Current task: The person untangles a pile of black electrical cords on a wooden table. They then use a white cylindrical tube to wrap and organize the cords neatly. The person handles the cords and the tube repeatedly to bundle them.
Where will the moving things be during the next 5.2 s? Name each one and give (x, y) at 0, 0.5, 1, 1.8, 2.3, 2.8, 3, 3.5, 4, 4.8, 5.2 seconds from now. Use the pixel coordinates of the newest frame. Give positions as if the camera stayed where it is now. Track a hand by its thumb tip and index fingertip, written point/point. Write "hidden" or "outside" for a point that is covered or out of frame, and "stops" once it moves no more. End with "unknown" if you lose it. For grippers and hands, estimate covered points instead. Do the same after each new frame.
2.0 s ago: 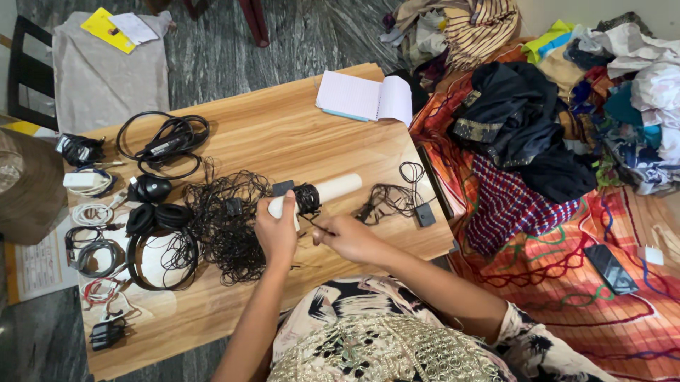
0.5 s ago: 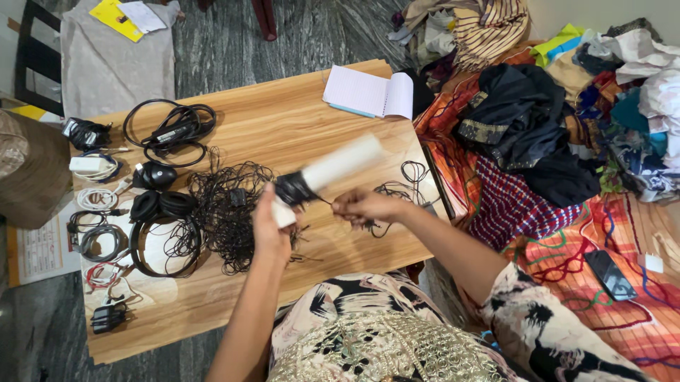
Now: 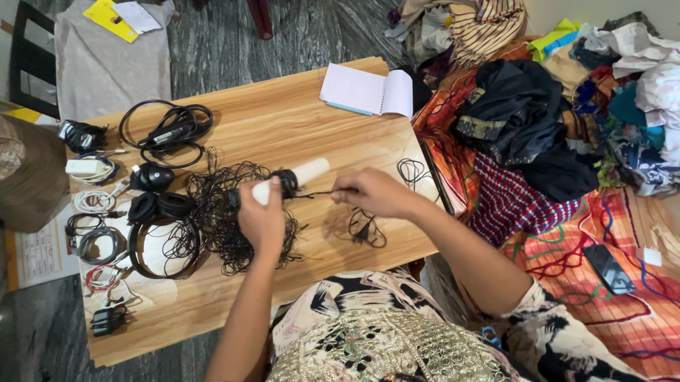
white plastic tube: (291, 178) (339, 221) (305, 173) (333, 218) (306, 170) (285, 182) (289, 185) (324, 206) (315, 176) (243, 158) (303, 200)
black cord with control box and plug: (285, 184) (327, 216) (280, 189) (320, 215) (287, 182) (280, 183) (288, 185) (299, 202) (283, 187) (234, 167) (295, 198)
left hand: (276, 180)/(263, 186) (320, 204)/(309, 203) (253, 190)/(269, 195) (313, 204)/(299, 203) (261, 186)/(271, 193) (287, 191)/(264, 186) (295, 190)/(273, 183) (281, 191)/(281, 195) (253, 182)/(271, 188) (226, 168)/(212, 177) (293, 190)/(274, 187)
right hand: (336, 200)/(337, 198) (339, 163)/(343, 155) (323, 206)/(325, 209) (332, 180)/(336, 175) (318, 207)/(321, 215) (318, 210)/(321, 211) (321, 180)/(321, 182) (307, 177)/(306, 181) (303, 195)/(301, 201) (319, 202)/(323, 204) (335, 155)/(335, 152)

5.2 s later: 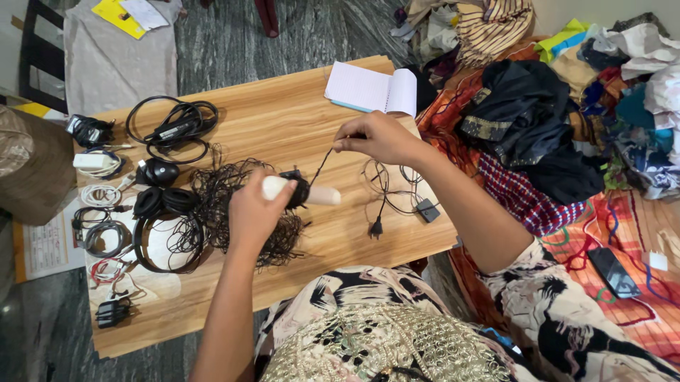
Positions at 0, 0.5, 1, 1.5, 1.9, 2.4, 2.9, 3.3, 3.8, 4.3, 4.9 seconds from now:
white plastic tube: (304, 193) (335, 205) (290, 147) (305, 184) (333, 206) (289, 157) (297, 190) (329, 213) (280, 153) (290, 180) (329, 227)
black cord with control box and plug: (295, 191) (310, 200) (272, 165) (294, 185) (304, 199) (272, 171) (294, 189) (303, 209) (259, 174) (284, 182) (312, 218)
left hand: (294, 183)/(275, 180) (292, 188)/(291, 185) (245, 165)/(252, 171) (282, 178)/(274, 184) (282, 185)/(285, 185) (246, 175)/(253, 180) (286, 181)/(272, 183) (287, 194)/(287, 196) (232, 182)/(249, 184) (282, 181)/(266, 182) (303, 197)/(297, 203)
right hand: (336, 148)/(336, 145) (328, 154)/(329, 161) (304, 201)/(304, 204) (315, 173)/(322, 167) (327, 165)/(328, 165) (294, 203)/(292, 202) (316, 180)/(320, 177) (325, 172)/(323, 170) (296, 204)/(304, 214) (320, 201)/(324, 201) (326, 173)/(327, 173)

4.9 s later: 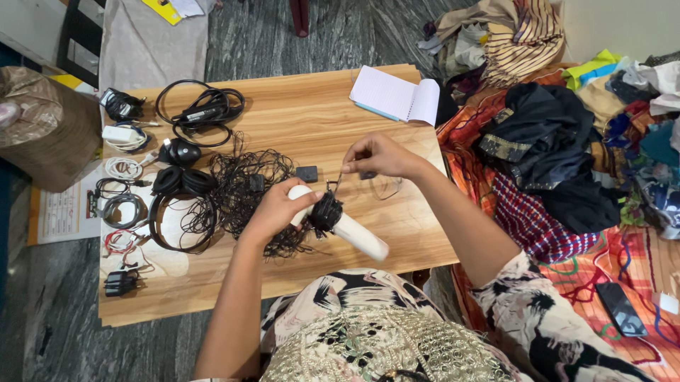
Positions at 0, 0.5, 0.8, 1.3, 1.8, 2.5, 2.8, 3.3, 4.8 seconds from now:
white plastic tube: (341, 224) (324, 164) (310, 157) (323, 171) (299, 133) (263, 116) (287, 118) (279, 138) (351, 215)
black cord with control box and plug: (325, 213) (297, 175) (295, 170) (315, 173) (285, 156) (251, 142) (268, 143) (265, 149) (326, 205)
left hand: (319, 192)/(312, 197) (272, 170)/(284, 177) (275, 173)/(277, 179) (323, 187)/(299, 168) (283, 168)/(273, 167) (242, 155)/(250, 158) (260, 157)/(263, 156) (270, 159)/(245, 151) (308, 202)/(310, 189)
right hand: (344, 170)/(345, 171) (326, 189)/(325, 202) (315, 217)/(311, 216) (327, 203)/(323, 206) (322, 222)/(316, 207) (385, 194)/(391, 192) (355, 199)/(353, 180) (320, 227)/(317, 218) (351, 166)/(348, 169)

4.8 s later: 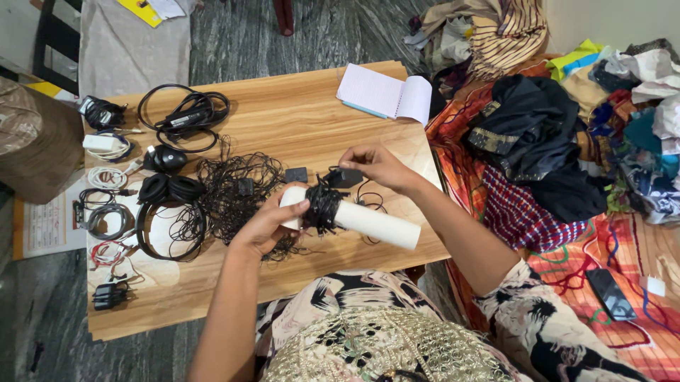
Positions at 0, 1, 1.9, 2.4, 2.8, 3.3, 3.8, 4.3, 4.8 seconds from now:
white plastic tube: (348, 216) (310, 168) (315, 209) (339, 214) (321, 166) (288, 176) (351, 212) (306, 150) (302, 163)
black cord with control box and plug: (323, 207) (295, 171) (305, 201) (318, 205) (292, 175) (275, 176) (322, 205) (283, 164) (286, 169)
left hand: (306, 204)/(307, 191) (297, 177)/(278, 171) (305, 207)/(288, 191) (305, 208)/(301, 192) (275, 180)/(281, 173) (281, 187)/(257, 179) (309, 210)/(304, 189) (270, 173)/(265, 169) (287, 177)/(267, 170)
right hand: (347, 167)/(345, 170) (328, 209)/(329, 211) (361, 171)/(380, 160) (357, 154)/(366, 154) (317, 203)/(317, 215) (343, 183)/(346, 189) (357, 149)/(360, 150) (312, 206)/(319, 214) (341, 182)/(346, 180)

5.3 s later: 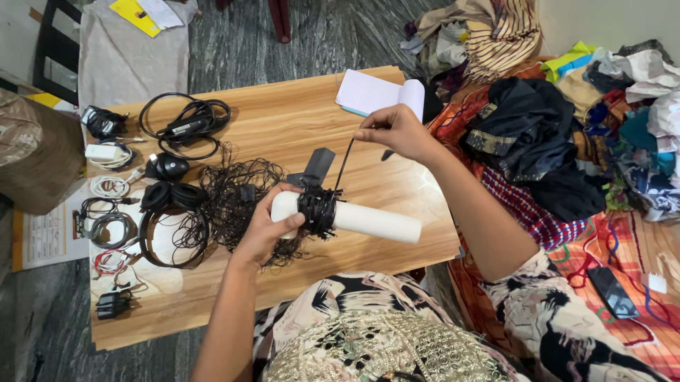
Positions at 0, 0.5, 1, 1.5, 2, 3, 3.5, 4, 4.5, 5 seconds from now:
white plastic tube: (345, 216) (301, 163) (307, 194) (322, 186) (340, 163) (368, 111) (350, 106) (361, 90) (399, 80) (399, 80)
black cord with control box and plug: (318, 210) (278, 174) (292, 193) (286, 189) (334, 174) (355, 116) (333, 114) (349, 97) (388, 83) (388, 83)
left hand: (304, 216)/(299, 193) (267, 182)/(259, 175) (289, 198)/(275, 186) (272, 196)/(272, 181) (337, 188)/(316, 170) (353, 130)/(343, 116) (335, 123)/(328, 119) (345, 111)/(329, 88) (350, 115)/(347, 101) (293, 152)/(297, 145)
right hand: (357, 135)/(362, 138) (310, 209)/(314, 219) (338, 180)/(346, 177) (328, 161)/(323, 168) (366, 161)/(345, 166) (364, 105)/(368, 108) (346, 111)/(348, 98) (365, 103)/(367, 86) (350, 108)/(350, 105) (331, 160)/(328, 157)

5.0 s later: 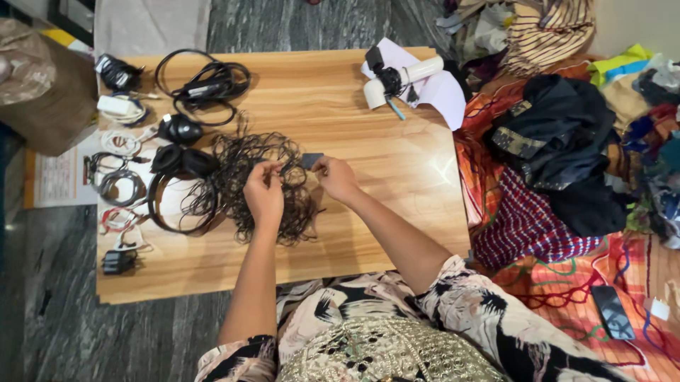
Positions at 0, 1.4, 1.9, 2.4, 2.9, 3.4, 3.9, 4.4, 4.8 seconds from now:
tangled pile of black cords: (263, 186) (263, 186) (266, 203) (266, 207) (268, 211) (268, 212) (275, 208) (280, 216) (286, 212)
left hand: (276, 173)/(279, 165) (219, 228)/(216, 222) (268, 256)/(265, 235) (257, 254)/(263, 246) (258, 269)/(265, 262) (258, 268)/(253, 248) (273, 225)/(269, 218) (294, 225)/(290, 209) (294, 226)/(288, 209)
right hand: (319, 175)/(315, 171) (314, 217)/(315, 210) (321, 244)/(313, 220) (325, 249)/(313, 230) (297, 246)/(290, 228) (311, 216)/(308, 204) (306, 219)/(309, 209) (309, 221)/(306, 197) (331, 197)/(330, 187)

